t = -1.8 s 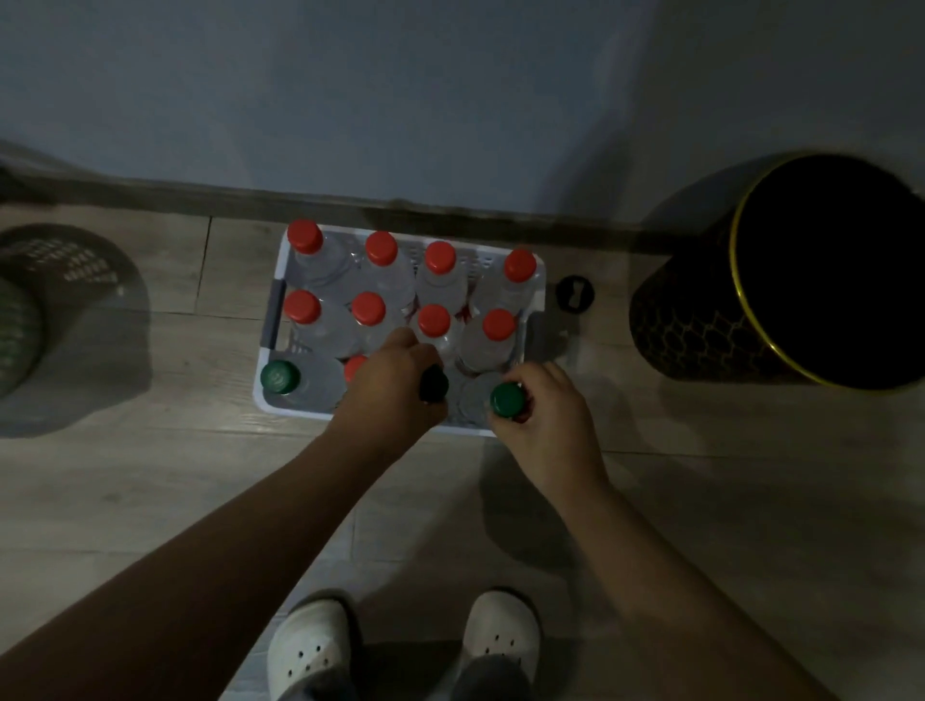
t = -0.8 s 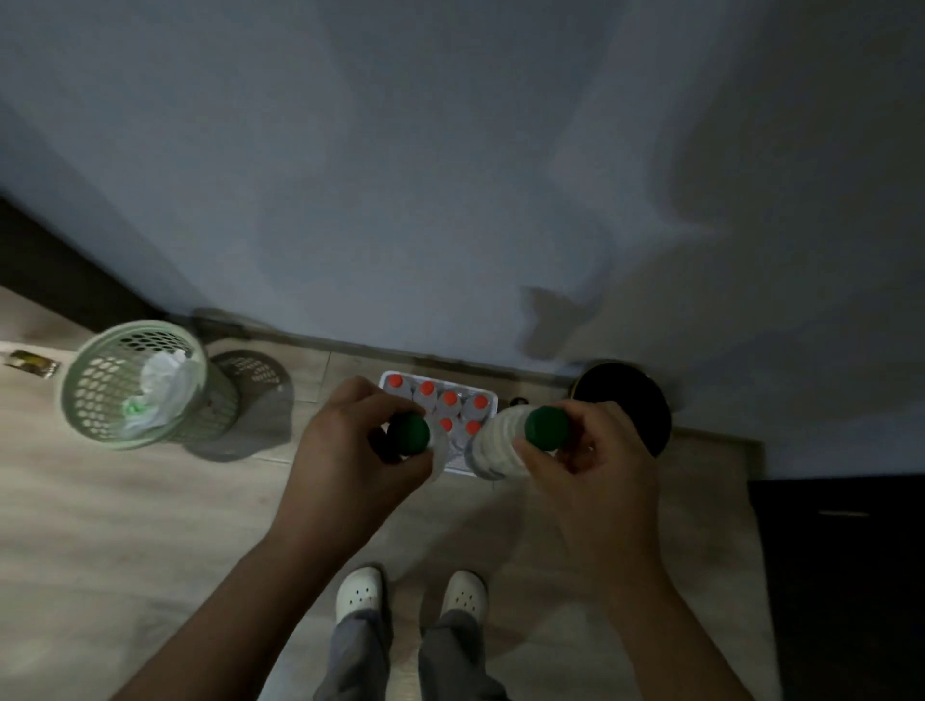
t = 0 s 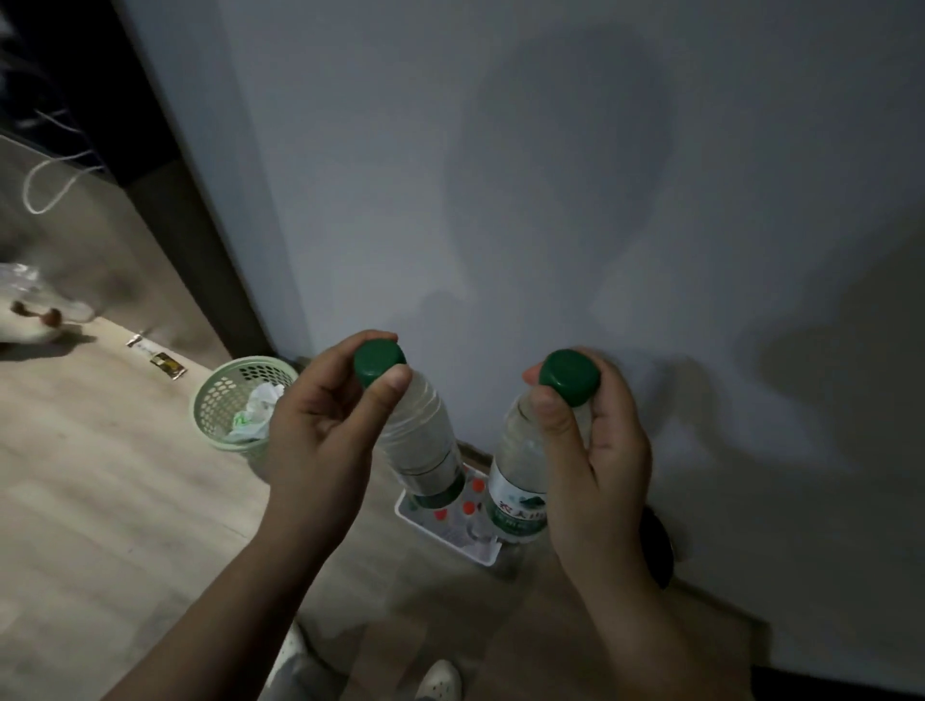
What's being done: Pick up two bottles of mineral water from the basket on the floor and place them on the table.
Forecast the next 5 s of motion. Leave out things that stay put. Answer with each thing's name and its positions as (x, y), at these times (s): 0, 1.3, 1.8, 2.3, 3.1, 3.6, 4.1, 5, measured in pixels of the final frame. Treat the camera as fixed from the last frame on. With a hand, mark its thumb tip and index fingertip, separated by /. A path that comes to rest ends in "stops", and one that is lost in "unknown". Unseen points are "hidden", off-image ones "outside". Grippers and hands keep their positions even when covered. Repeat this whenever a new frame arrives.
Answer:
green-capped water bottle: (416, 431) outside outside outside outside outside outside outside
green-capped water bottle: (530, 455) outside outside outside outside outside outside outside
left hand: (403, 372)/(401, 340) outside outside outside outside outside outside outside
right hand: (544, 389)/(536, 367) outside outside outside outside outside outside outside

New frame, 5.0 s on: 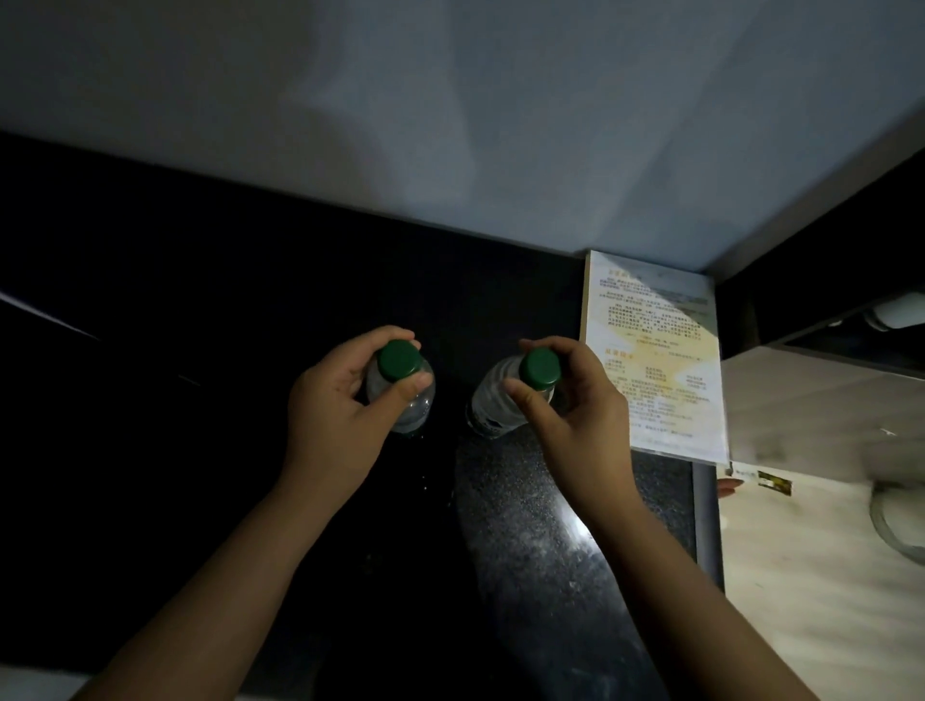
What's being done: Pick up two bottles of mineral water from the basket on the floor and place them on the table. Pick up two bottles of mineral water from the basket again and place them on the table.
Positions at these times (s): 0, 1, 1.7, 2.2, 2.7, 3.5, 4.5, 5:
green-capped water bottle: (403, 390) (584, 694) hidden hidden hidden hidden hidden hidden
green-capped water bottle: (507, 395) (710, 646) hidden hidden hidden hidden hidden hidden
left hand: (424, 378)/(415, 335) outside outside outside outside outside outside outside
right hand: (509, 383)/(530, 345) outside outside outside outside outside outside outside

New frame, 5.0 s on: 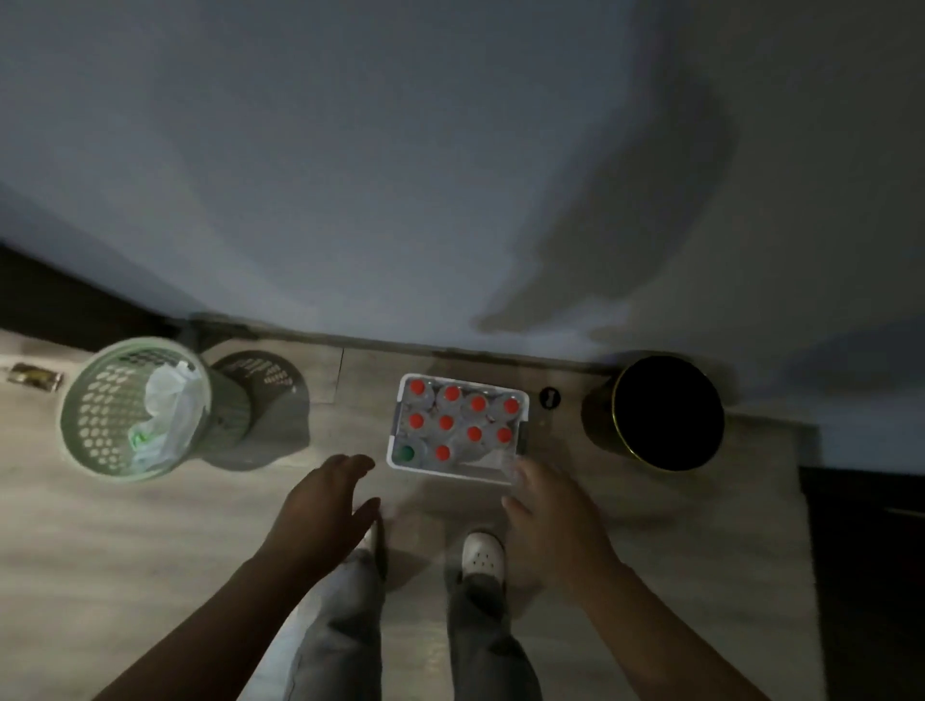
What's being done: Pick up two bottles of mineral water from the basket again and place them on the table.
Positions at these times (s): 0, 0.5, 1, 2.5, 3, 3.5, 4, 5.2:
green-capped water bottle: (408, 452) (408, 452) (408, 452) (360, 588) hidden hidden hidden hidden
red-capped ribbed clear bottle: (444, 452) (444, 452) (444, 452) (469, 564) hidden hidden hidden hidden
left hand: (380, 502)/(373, 461) (407, 491)/(393, 462) (415, 466)/(406, 442) (371, 620)/(345, 593) unknown
right hand: (501, 493)/(504, 462) (456, 475)/(457, 450) (436, 465)/(437, 445) (474, 588)/(490, 494) unknown

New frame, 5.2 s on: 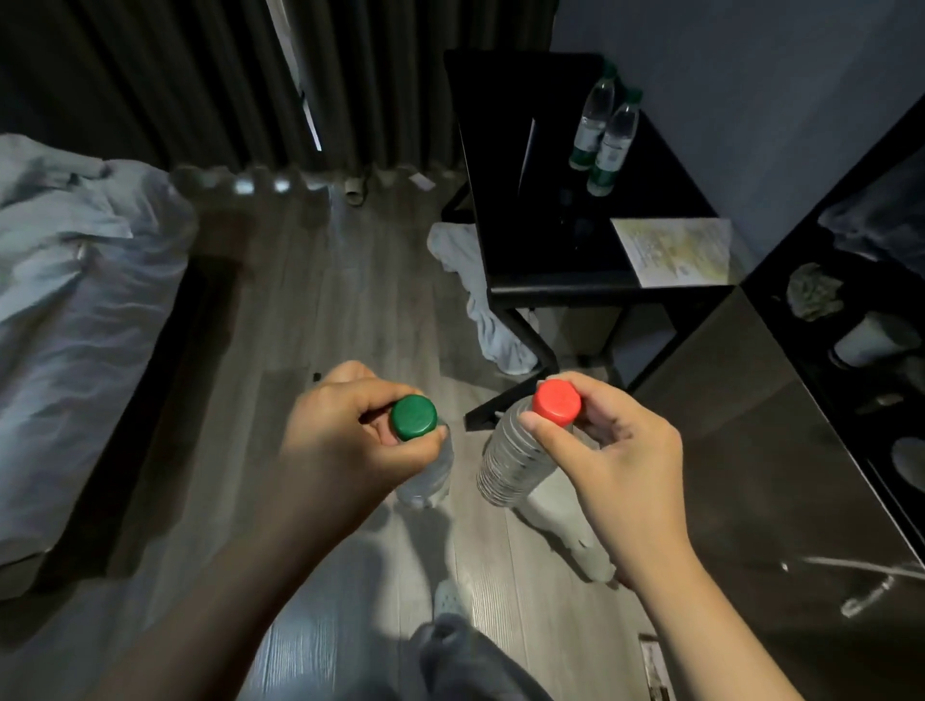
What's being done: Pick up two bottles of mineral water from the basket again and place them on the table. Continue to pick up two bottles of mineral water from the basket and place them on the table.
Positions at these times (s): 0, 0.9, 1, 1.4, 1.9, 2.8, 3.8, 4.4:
green-capped water bottle: (422, 455) (423, 90) (433, 78) (493, 40) (534, 24) (558, 47) (546, 21) hidden
red-capped ribbed clear bottle: (520, 448) (462, 60) (471, 56) (523, 12) (552, 16) (564, 21) (558, 39) hidden
left hand: (441, 434)/(433, 427) (444, 96)/(440, 88) (452, 85)/(447, 73) (503, 51)/(507, 37) (544, 42)/(550, 27) (566, 63)/(571, 57) (539, 67)/(558, 70) (448, 154)/(474, 164)
right hand: (524, 423)/(536, 390) (486, 109)/(494, 94) (491, 105)/(500, 91) (531, 70)/(538, 49) (558, 73)/(568, 57) (567, 73)/(582, 66) (533, 102)/(554, 106) (387, 186)/(402, 203)

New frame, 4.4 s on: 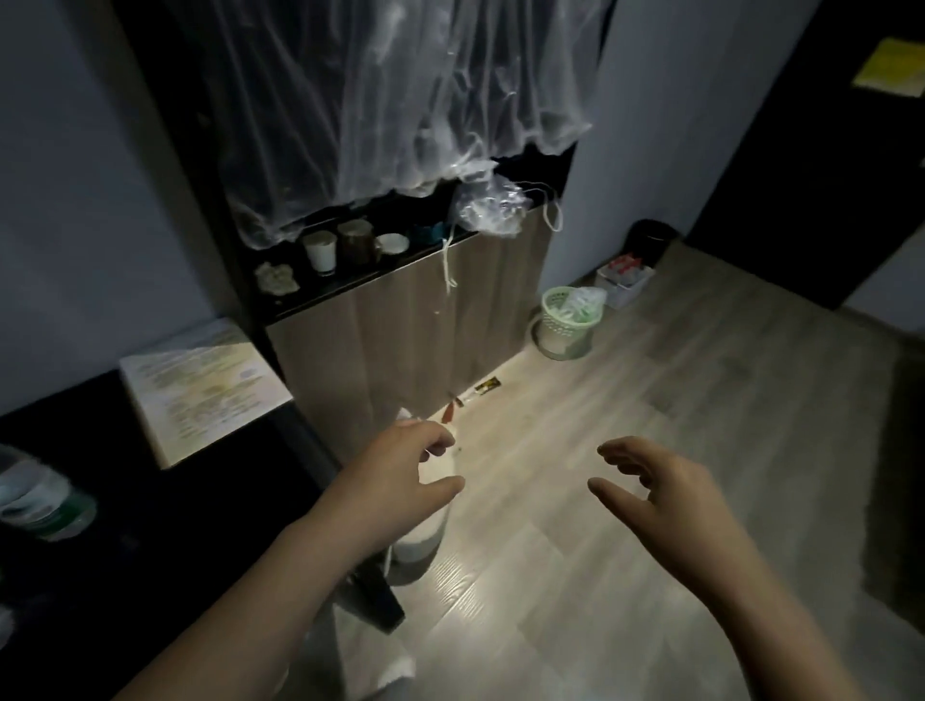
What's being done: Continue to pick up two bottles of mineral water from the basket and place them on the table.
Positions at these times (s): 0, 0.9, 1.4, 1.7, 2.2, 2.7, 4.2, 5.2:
left hand: (466, 479)/(461, 440) (703, 231)/(701, 221) (748, 178)/(744, 172) (739, 163)/(737, 157) (743, 151)/(747, 143) (735, 148)/(728, 148) (637, 253)/(629, 254) (641, 254)/(635, 250)
right hand: (587, 484)/(591, 450) (778, 249)/(782, 240) (809, 188)/(810, 181) (799, 169)/(801, 165) (791, 154)/(791, 152) (774, 149)/(770, 148) (652, 248)/(647, 248) (650, 246)/(649, 243)

